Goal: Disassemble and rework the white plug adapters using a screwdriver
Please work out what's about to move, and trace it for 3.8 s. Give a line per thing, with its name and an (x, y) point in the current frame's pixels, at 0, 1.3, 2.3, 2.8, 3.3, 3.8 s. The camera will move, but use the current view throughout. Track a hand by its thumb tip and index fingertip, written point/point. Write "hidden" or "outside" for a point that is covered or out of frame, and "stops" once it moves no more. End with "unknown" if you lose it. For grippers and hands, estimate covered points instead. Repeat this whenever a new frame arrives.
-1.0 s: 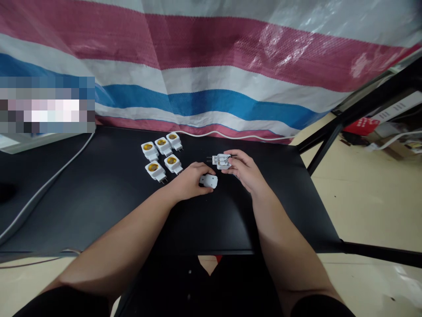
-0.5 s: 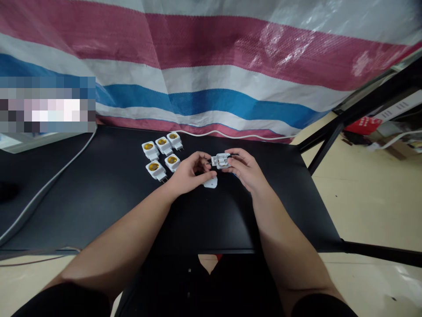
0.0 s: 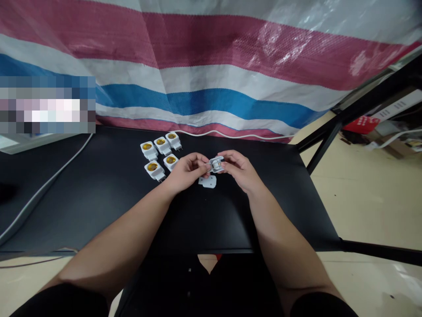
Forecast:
white plug adapter body: (216, 165) (212, 170) stops
left hand: (213, 168)/(208, 163) (216, 182)/(217, 163) (217, 185)/(217, 167) (215, 184)/(217, 166) stops
right hand: (219, 164)/(218, 156) (216, 165)/(215, 164) (214, 168)/(219, 170) (215, 167)/(221, 168) stops

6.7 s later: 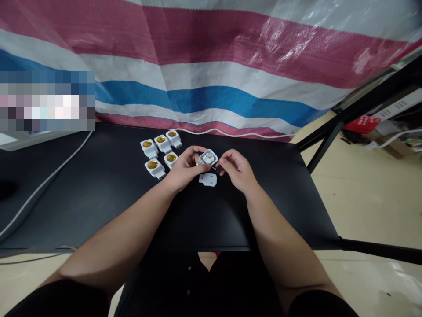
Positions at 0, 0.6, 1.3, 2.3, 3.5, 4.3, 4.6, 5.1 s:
white plug adapter body: (208, 158) (205, 156) (211, 164) (211, 167) (209, 167) (211, 163) (210, 160) (209, 160)
white adapter back cover: (208, 180) (207, 180) (225, 166) (226, 166) hidden hidden hidden hidden
left hand: (211, 166)/(207, 152) (204, 160)/(202, 147) (213, 169)/(209, 165) (208, 176)/(209, 162) (208, 176)/(214, 162) (215, 178)/(216, 155) (215, 169)/(213, 152) (214, 170)/(212, 151)
right hand: (218, 159)/(221, 163) (209, 189)/(210, 181) (222, 172)/(223, 167) (226, 172)/(225, 167) (218, 167)/(219, 168) (219, 161)/(217, 163) (220, 163)/(221, 165) (216, 162)/(214, 159)

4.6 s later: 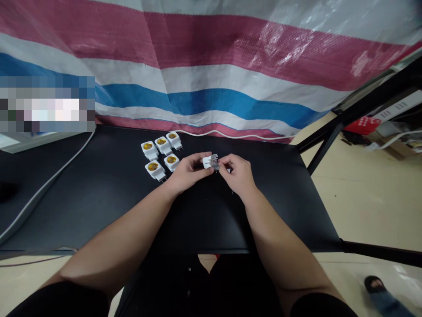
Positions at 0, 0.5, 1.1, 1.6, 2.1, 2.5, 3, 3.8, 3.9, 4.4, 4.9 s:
right hand: (221, 165)/(221, 167) (216, 164)/(214, 161) (214, 165)/(217, 166) (230, 159)/(228, 160) (232, 159)/(230, 158) (220, 163)/(221, 161) (217, 163)/(218, 165) stops

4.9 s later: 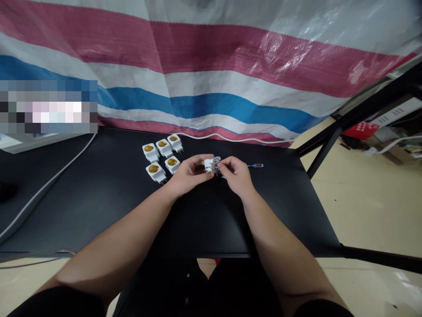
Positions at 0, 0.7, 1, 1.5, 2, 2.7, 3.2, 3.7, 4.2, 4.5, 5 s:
left hand: (215, 175)/(215, 157) (215, 176)/(216, 157) (215, 177)/(217, 157) (214, 168)/(215, 159) (215, 167)/(217, 157) (211, 163)/(210, 155) (212, 165)/(210, 156) (214, 169)/(211, 158) stops

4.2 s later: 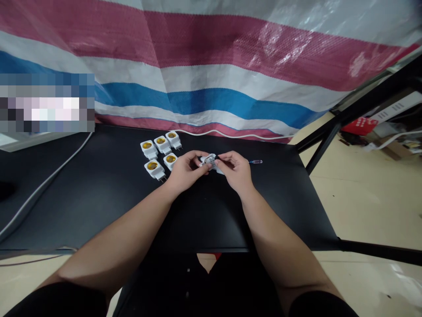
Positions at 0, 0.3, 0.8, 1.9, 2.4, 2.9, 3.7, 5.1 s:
white plug adapter body: (208, 160) (208, 161) (211, 163) (210, 164) (213, 164) (212, 165) (207, 165) (210, 172)
white adapter back cover: (220, 169) (220, 169) (220, 169) (220, 169) (220, 169) (220, 169) (225, 158) (210, 168)
left hand: (214, 166)/(210, 156) (213, 166)/(209, 157) (214, 166)/(211, 157) (215, 170)/(213, 158) (215, 172)/(215, 159) (216, 176)/(217, 158) (209, 172)/(209, 162) (211, 180)/(212, 171)
right hand: (215, 160)/(218, 159) (214, 161)/(217, 160) (216, 159)/(221, 162) (213, 162)/(221, 162) (211, 168)/(222, 163) (214, 164)/(224, 166) (228, 167)/(226, 160) (215, 177)/(210, 172)

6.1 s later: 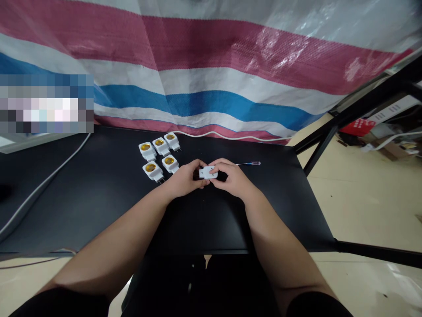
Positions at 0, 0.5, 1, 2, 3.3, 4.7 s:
white plug adapter body: (208, 174) (208, 174) (210, 175) (212, 177) (210, 176) (244, 149)
white adapter back cover: (209, 172) (208, 171) (211, 173) (212, 175) (211, 173) (244, 145)
small blue-handled screwdriver: (248, 164) (248, 164) (248, 164) (248, 164) (232, 179) (239, 179)
left hand: (210, 183)/(207, 172) (211, 179)/(211, 171) (211, 172)/(211, 172) (213, 174)/(210, 174) (208, 172)/(209, 172) (212, 178)/(212, 173)
right hand: (213, 179)/(211, 175) (210, 177)/(211, 175) (210, 179)/(212, 176) (210, 181)/(214, 175) (235, 179)/(232, 178) (249, 153)/(245, 145)

